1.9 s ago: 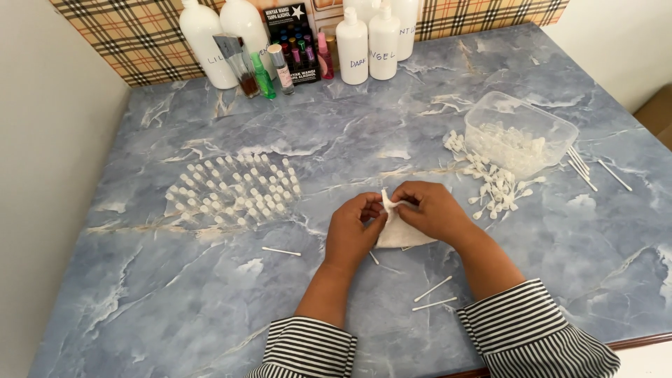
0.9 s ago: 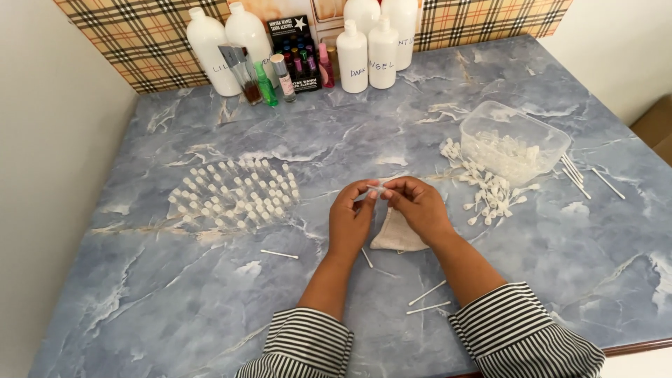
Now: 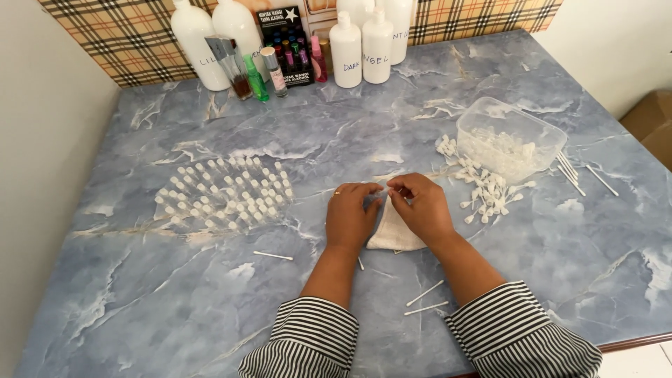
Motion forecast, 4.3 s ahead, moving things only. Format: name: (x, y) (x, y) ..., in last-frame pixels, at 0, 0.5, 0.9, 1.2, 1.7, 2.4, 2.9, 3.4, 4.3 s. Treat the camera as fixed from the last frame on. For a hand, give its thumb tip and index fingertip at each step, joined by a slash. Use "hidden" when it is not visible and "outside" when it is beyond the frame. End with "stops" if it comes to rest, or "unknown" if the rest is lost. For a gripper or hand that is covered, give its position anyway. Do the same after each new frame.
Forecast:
small clear vial with white cap: (382, 189) (383, 185) (383, 182) (369, 177) (373, 178) (365, 181) (381, 173) (391, 177) (381, 182)
left hand: (379, 201)/(381, 189) (381, 200)/(385, 189) (382, 193)/(377, 170) (368, 187)/(363, 164) (378, 191)/(366, 171) (367, 185)/(356, 169) (379, 187)/(372, 172) (377, 185)/(378, 173) (381, 190)/(376, 170)
right hand: (392, 192)/(391, 186) (390, 195)/(388, 189) (388, 194)/(387, 171) (383, 201)/(381, 175) (383, 201)/(379, 178) (388, 195)/(386, 172) (389, 193)/(392, 164) (386, 192)/(392, 167) (389, 195)/(386, 168)

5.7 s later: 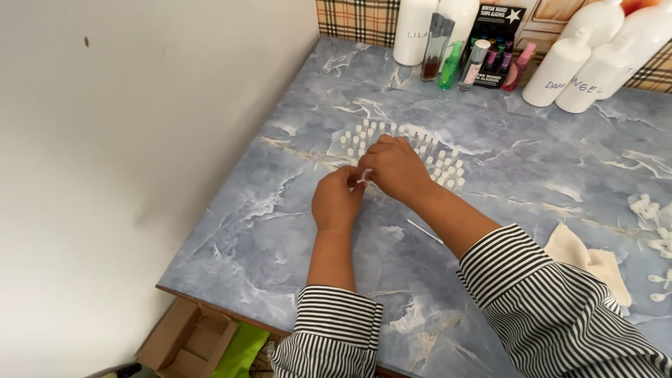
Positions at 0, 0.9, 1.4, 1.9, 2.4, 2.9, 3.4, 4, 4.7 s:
left hand: (361, 186)/(359, 175) (359, 185)/(360, 177) (400, 174)/(405, 173) (570, 237)/(573, 207) (555, 245)/(558, 224) stops
right hand: (368, 177)/(364, 172) (371, 177)/(370, 171) (434, 183)/(436, 169) (574, 226)/(575, 215) (554, 238)/(552, 230) (557, 238)/(555, 232) stops

